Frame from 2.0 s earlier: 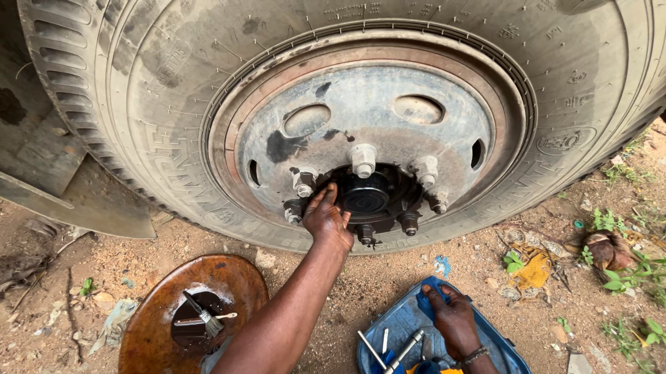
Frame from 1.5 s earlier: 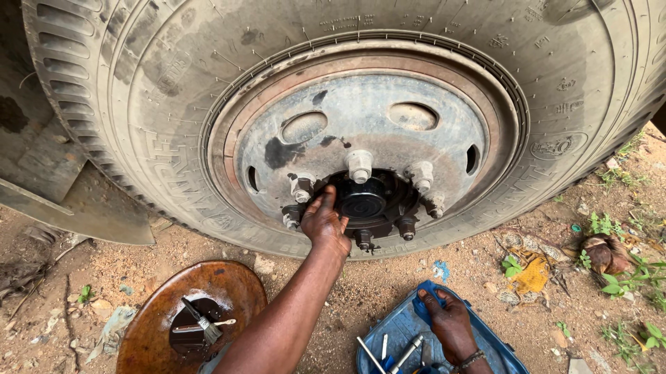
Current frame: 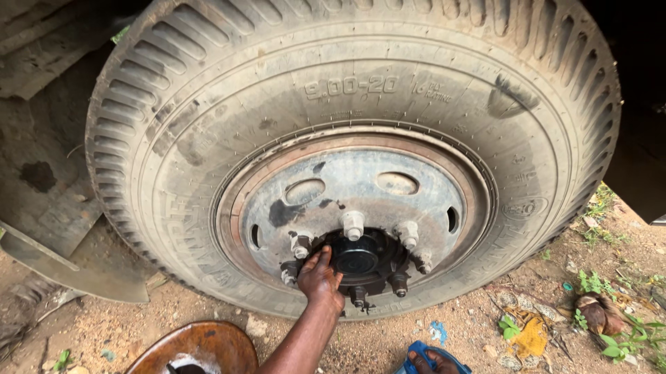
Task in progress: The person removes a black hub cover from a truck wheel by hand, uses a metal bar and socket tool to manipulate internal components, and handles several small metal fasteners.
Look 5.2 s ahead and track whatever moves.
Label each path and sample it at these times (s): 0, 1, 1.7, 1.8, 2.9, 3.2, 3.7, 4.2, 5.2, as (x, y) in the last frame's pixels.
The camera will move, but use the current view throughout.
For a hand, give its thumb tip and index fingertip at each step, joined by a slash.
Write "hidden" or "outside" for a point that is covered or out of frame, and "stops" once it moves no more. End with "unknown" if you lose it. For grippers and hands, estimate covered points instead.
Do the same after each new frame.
blue rag: (414, 358) (416, 360) (413, 361) (412, 362) (413, 363) (412, 362) (412, 364) (416, 370) outside
left hand: (324, 249)/(326, 252) (324, 251)/(327, 253) (323, 254)/(325, 259) (325, 255)/(325, 257) (323, 253)/(325, 253) (326, 252)/(327, 252) (335, 269)/(351, 271) (344, 264)/(353, 260) (336, 259)/(344, 255)
right hand: (410, 348)/(413, 352) (407, 348)/(420, 348) (408, 351)/(418, 351) (408, 352)/(417, 352) (404, 358)/(410, 358) (405, 359)/(409, 358) (407, 360)/(410, 360) (410, 365)/(413, 367) outside

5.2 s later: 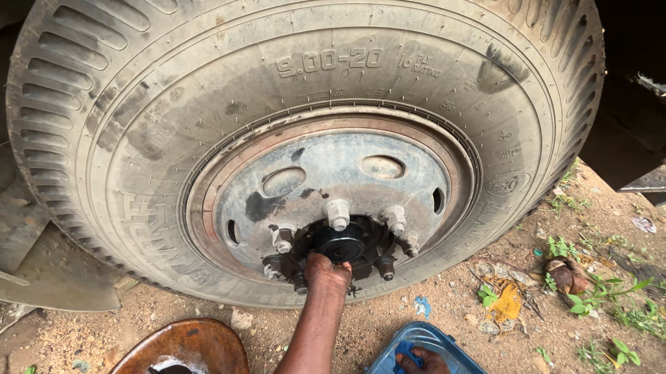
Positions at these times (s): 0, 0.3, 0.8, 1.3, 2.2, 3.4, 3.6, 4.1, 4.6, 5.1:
blue rag: (406, 356) (407, 361) (410, 368) (493, 370) outside outside stops
right hand: (399, 354)/(399, 355) (400, 359)/(402, 361) (401, 364)/(407, 366) (492, 353)/(487, 355) outside outside outside outside outside outside

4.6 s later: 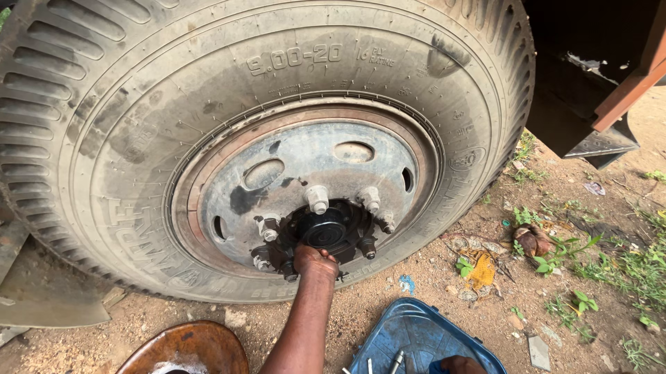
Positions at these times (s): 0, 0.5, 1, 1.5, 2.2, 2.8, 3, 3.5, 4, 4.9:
right hand: (444, 352)/(437, 356) (442, 361)/(438, 362) (440, 360)/(437, 360) (441, 366)/(435, 365) (440, 363)/(438, 362) (443, 366)/(441, 364) stops

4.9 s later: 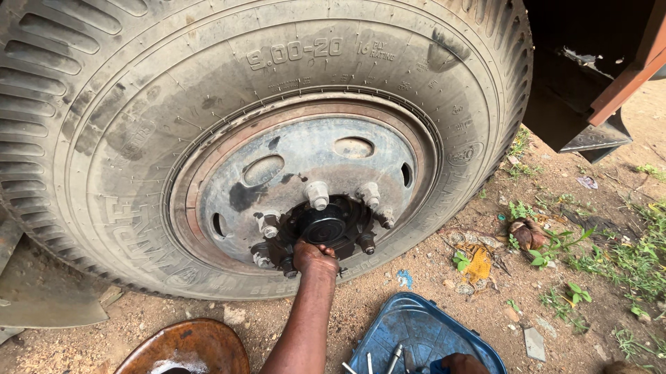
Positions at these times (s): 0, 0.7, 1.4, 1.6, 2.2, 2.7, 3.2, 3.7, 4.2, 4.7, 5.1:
left hand: (306, 238)/(312, 234) (305, 238)/(312, 237) (305, 236)/(311, 237) (306, 234)/(312, 239) (308, 235)/(313, 237) (311, 235)/(313, 232) (318, 244)/(320, 244) (337, 233)/(338, 236) (335, 234)/(337, 237) (338, 234)/(335, 244) (330, 227)/(331, 234)
right hand: (443, 363)/(442, 361) (442, 360)/(440, 359) (443, 361)/(441, 357) (442, 363)/(438, 360) (443, 361)/(440, 359) (434, 368)/(439, 362) (432, 372)/(441, 361) outside/(448, 365) outside/(448, 369) stops

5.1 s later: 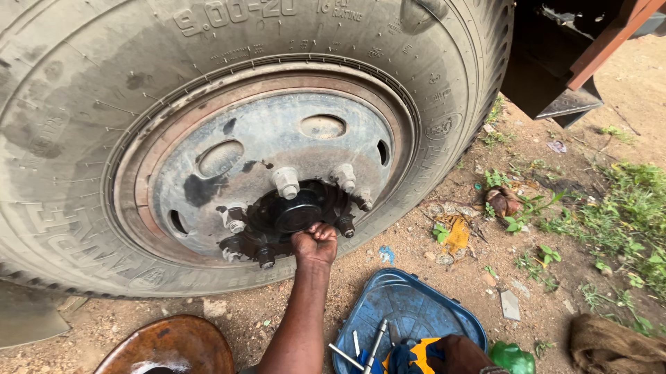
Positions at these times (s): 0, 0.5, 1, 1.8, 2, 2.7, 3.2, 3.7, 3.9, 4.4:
blue rag: hidden hidden (409, 316) (383, 299) (378, 324) hidden hidden hidden hidden hidden
handful of small dark bolts: hidden hidden (345, 265) (354, 324) (315, 313) (240, 329) hidden hidden hidden hidden
left hand: (307, 218)/(309, 225) (312, 224)/(312, 230) (331, 239)/(347, 257) (338, 298)/(360, 312) (312, 289)/(320, 305) (233, 302)/(245, 312) (251, 286)/(257, 299) stops
right hand: (432, 363)/(439, 351) (433, 358)/(439, 348) (401, 315)/(416, 308) (407, 289)/(393, 291) (377, 314)/(384, 318) (317, 220)/(305, 224) (322, 214)/(318, 217) (326, 215)/(323, 214) (325, 217)/(321, 215) (323, 220)/(321, 221)

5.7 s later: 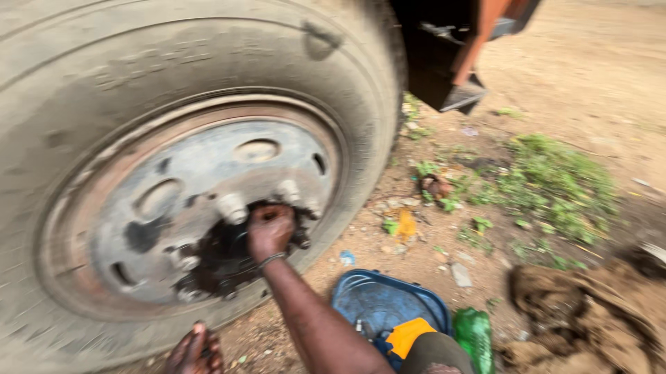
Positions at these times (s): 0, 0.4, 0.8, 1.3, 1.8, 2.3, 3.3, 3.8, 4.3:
T-handle socket wrench: (338, 358) (338, 358) (338, 358) (355, 366) (336, 278) (284, 256) (278, 247) (283, 246) (285, 248)
handful of small dark bolts: (206, 353) (216, 338) (231, 316) (248, 332) (230, 328) (185, 343) (151, 358) (149, 360) (139, 365)
left hand: (198, 328)/(210, 334) (214, 315)/(223, 324) (222, 293)/(232, 306) (242, 312)/(251, 325) (220, 306)/(233, 320) (170, 323)/(190, 333) (124, 340)/(153, 342) (111, 347)/(143, 348) (105, 350)/(136, 353)
right hand: (264, 207)/(268, 210) (270, 240)/(280, 236) (343, 357)/(345, 345) (343, 364)/(347, 346) (324, 292)/(325, 266) (288, 250)/(265, 251) (260, 265)/(249, 265) (285, 254)/(267, 258) (299, 273)/(294, 260)

